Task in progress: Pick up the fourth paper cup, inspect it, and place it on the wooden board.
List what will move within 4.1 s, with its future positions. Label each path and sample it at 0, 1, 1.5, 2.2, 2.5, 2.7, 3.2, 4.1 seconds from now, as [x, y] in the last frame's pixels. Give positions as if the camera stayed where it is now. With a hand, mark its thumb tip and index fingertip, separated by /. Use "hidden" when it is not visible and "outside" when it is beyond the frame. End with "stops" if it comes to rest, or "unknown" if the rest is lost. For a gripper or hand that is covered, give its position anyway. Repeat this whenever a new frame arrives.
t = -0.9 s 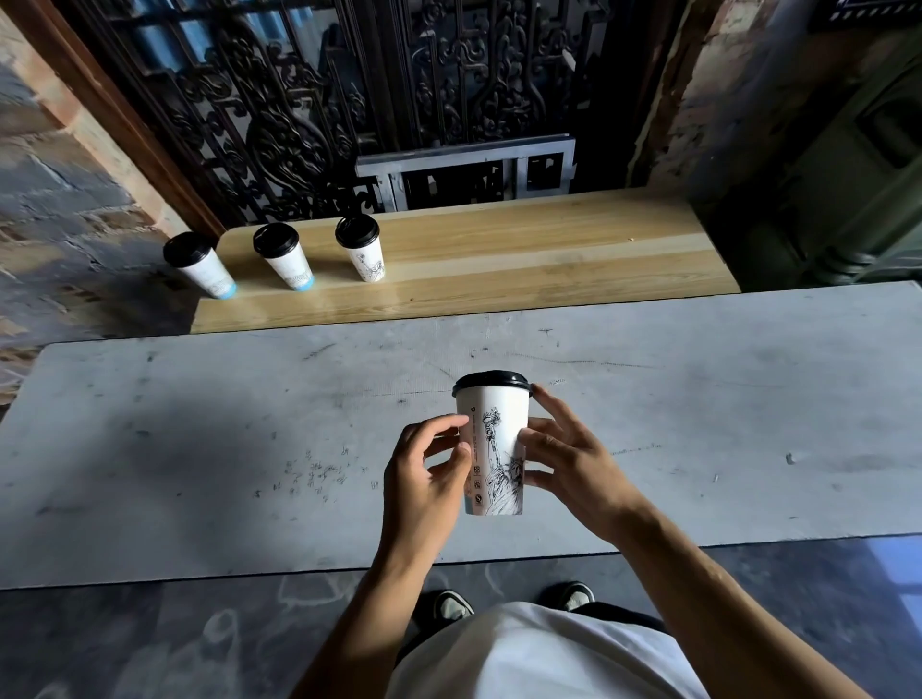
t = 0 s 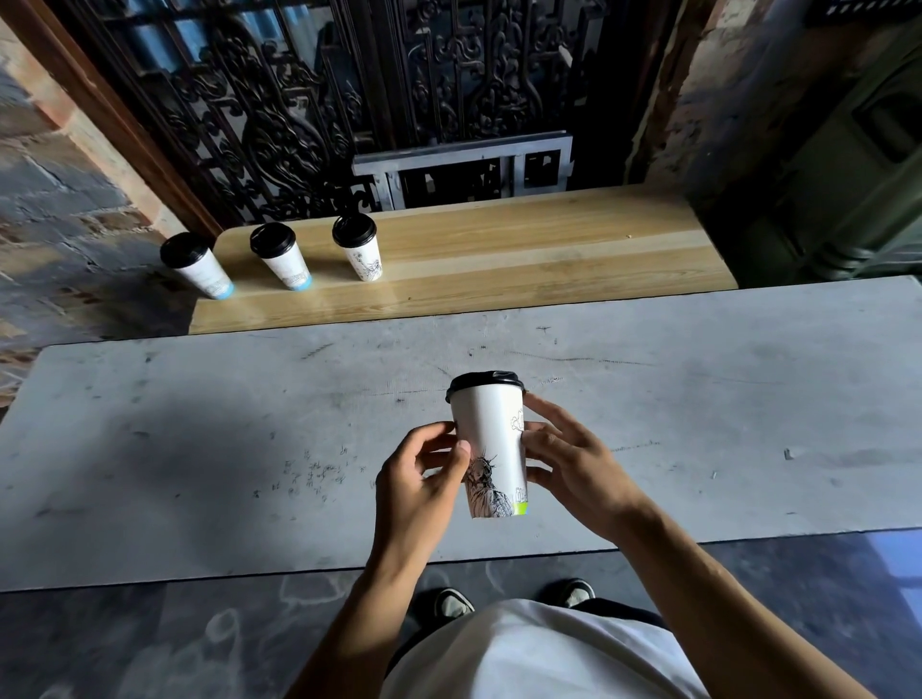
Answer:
white paper cup with black lid: [490, 441] [488, 432] [485, 435] [474, 422] [463, 415] [459, 405] [462, 328] [460, 241]
left hand: [463, 443]/[456, 430] [461, 439]/[459, 421] [449, 455]/[449, 424] [462, 435]/[447, 411] [457, 429]/[434, 398] [451, 429]/[432, 393] [446, 343]/[442, 328] [455, 273]/[450, 247]
right hand: [523, 436]/[513, 399] [521, 440]/[519, 388] [515, 438]/[520, 387] [503, 432]/[502, 389] [479, 443]/[486, 396] [469, 443]/[488, 390] [466, 351]/[471, 334] [465, 271]/[466, 249]

